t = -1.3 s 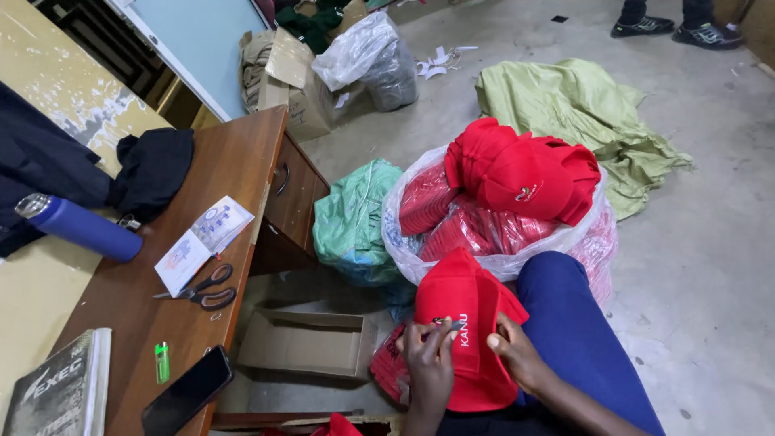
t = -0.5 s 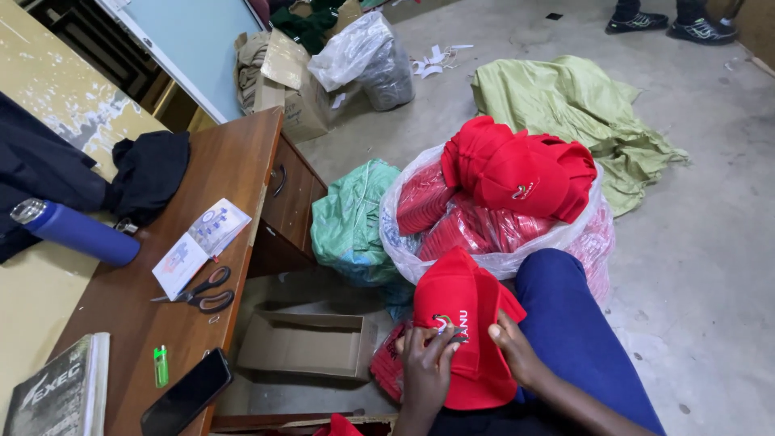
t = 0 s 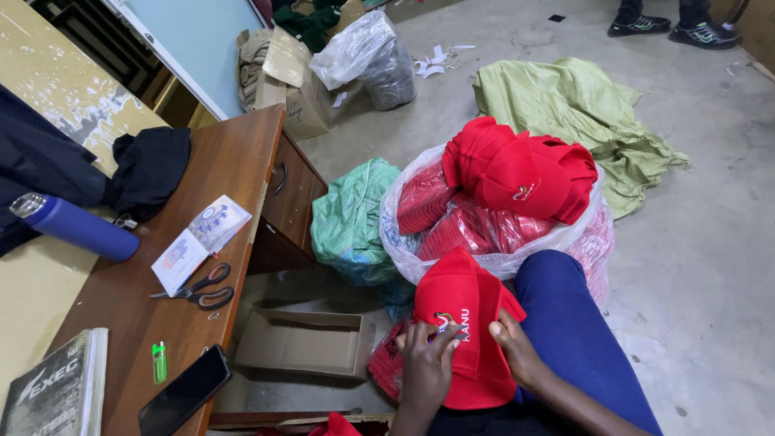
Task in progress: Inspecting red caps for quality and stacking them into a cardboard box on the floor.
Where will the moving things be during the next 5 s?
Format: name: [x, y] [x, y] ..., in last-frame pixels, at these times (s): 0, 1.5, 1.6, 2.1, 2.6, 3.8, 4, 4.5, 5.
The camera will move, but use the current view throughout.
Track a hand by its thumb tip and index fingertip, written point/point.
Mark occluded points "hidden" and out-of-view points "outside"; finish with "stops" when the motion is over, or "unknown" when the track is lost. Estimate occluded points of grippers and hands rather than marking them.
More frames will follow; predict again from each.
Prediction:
red KANU cap: [466, 325] [464, 326] [464, 325] [463, 322] [456, 321] [458, 319] [455, 319] [360, 354] outside
small purple thread snips: [451, 335] [450, 332] [449, 335] [423, 324] [435, 334] [427, 348] [381, 334] hidden hidden
left hand: [457, 345]/[458, 327] [454, 340]/[454, 325] [454, 342]/[453, 325] [430, 332]/[426, 313] [443, 341]/[441, 323] [446, 343]/[453, 345] [389, 319]/[387, 300] [325, 338]/[335, 333] outside
right hand: [492, 325]/[476, 305] [490, 327]/[474, 311] [491, 327]/[469, 309] [500, 323]/[474, 317] [493, 325]/[473, 311] [498, 320]/[466, 323] [509, 334]/[489, 318] [472, 344]/[461, 331] [466, 349]/[456, 353]

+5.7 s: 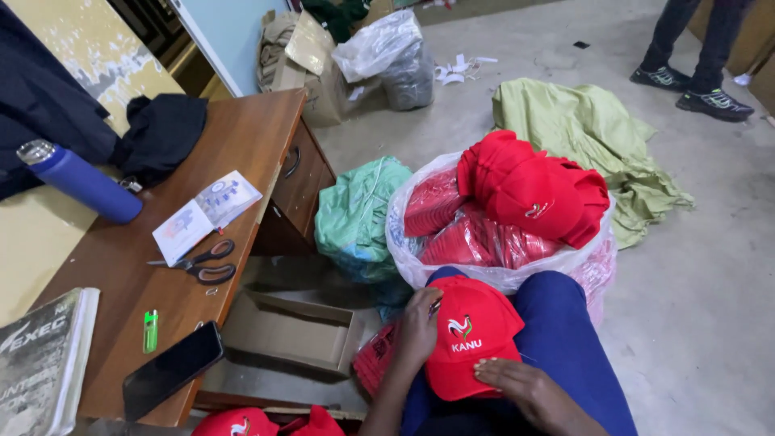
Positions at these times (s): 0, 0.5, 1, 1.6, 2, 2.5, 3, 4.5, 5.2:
red KANU cap: [470, 334] [476, 325] [481, 323] [486, 332] [483, 319] [482, 327] [479, 327] [479, 334] [479, 335]
small purple thread snips: [434, 308] [393, 308] [403, 321] [426, 331] hidden hidden hidden [471, 347] [472, 349]
left hand: [436, 314]/[442, 294] [413, 301]/[421, 290] [421, 310]/[425, 297] [437, 322]/[438, 302] [509, 390]/[496, 327] [470, 373]/[466, 337] [494, 377]/[488, 342] [469, 361]/[472, 341] [469, 362]/[473, 342]
right hand: [503, 395]/[479, 375] [532, 342]/[545, 301] [562, 325]/[511, 318] [531, 331]/[510, 312] [498, 342]/[492, 330] [520, 312]/[525, 310] [491, 358]/[464, 347] [513, 330]/[512, 346] [512, 331]/[512, 349]

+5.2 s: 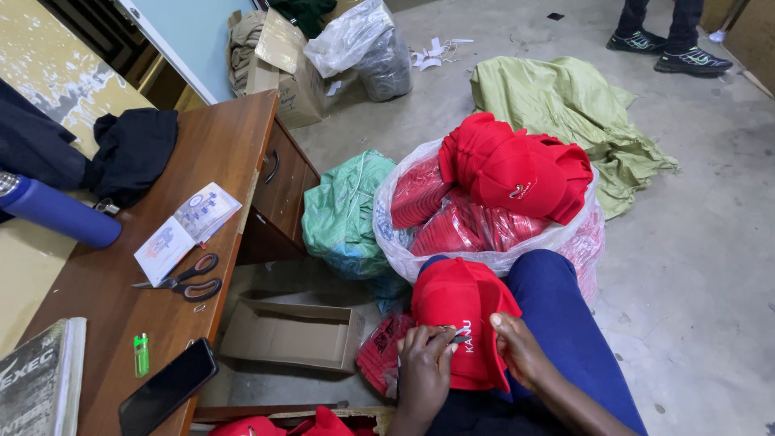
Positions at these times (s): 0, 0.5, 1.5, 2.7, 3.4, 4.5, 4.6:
right hand: [495, 315]/[496, 333] [495, 315]/[496, 331] [494, 312]/[488, 327] [494, 321]/[474, 313] [494, 321]/[474, 315] [495, 318]/[474, 317] [499, 314]/[481, 321]

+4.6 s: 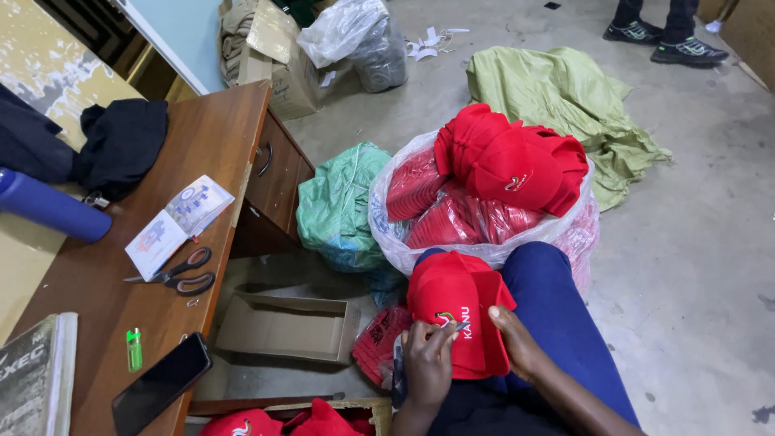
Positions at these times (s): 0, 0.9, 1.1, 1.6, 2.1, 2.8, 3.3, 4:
small purple thread snips: [451, 329] [441, 337] [437, 335] [434, 336] [433, 334] [440, 328] [440, 327] [417, 326]
left hand: [453, 337]/[456, 322] [442, 347]/[441, 323] [437, 346]/[441, 325] [440, 347]/[444, 328] [442, 345]/[445, 328] [439, 338]/[443, 322] [437, 339]/[444, 325] [421, 336]/[425, 314]
right hand: [493, 308]/[476, 315] [486, 311]/[465, 311] [484, 308]/[468, 309] [484, 309]/[467, 311] [482, 306]/[462, 308] [478, 311]/[467, 306] [480, 311]/[464, 308] [492, 313]/[465, 314]

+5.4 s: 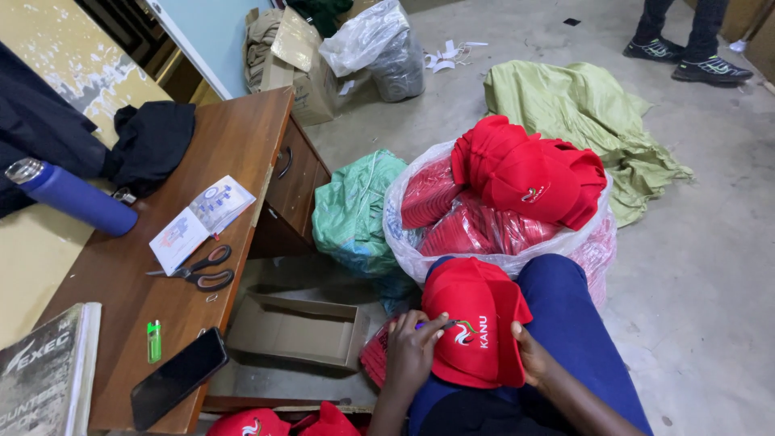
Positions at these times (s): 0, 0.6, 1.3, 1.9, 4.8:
red KANU cap: [473, 322] [475, 320] [450, 328] outside hidden
red KANU cap: hidden hidden hidden [442, 313] [444, 342]
left hand: [437, 336]/[446, 316] [437, 334]/[446, 316] [393, 316]/[401, 314] [287, 411]/[294, 402] [414, 302]/[412, 311]
right hand: [516, 324]/[486, 322] [515, 324]/[490, 319] [527, 354]/[509, 340] [461, 360]/[443, 354] unknown

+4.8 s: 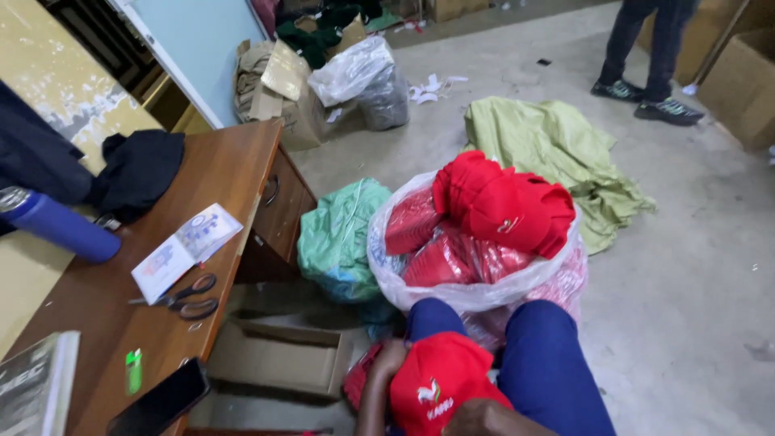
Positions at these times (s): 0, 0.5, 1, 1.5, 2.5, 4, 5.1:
red KANU cap: [443, 385] [438, 398] [452, 376] [471, 381] [467, 397] [470, 396] [459, 398]
small purple thread snips: hidden [385, 352] [380, 374] [402, 381] [424, 396] stops
left hand: [414, 341]/[412, 351] [397, 348]/[409, 341] [389, 359]/[395, 346] [410, 364]/[415, 351] [423, 406]/[430, 377] [421, 401]/[431, 375] [434, 409]/[428, 375]

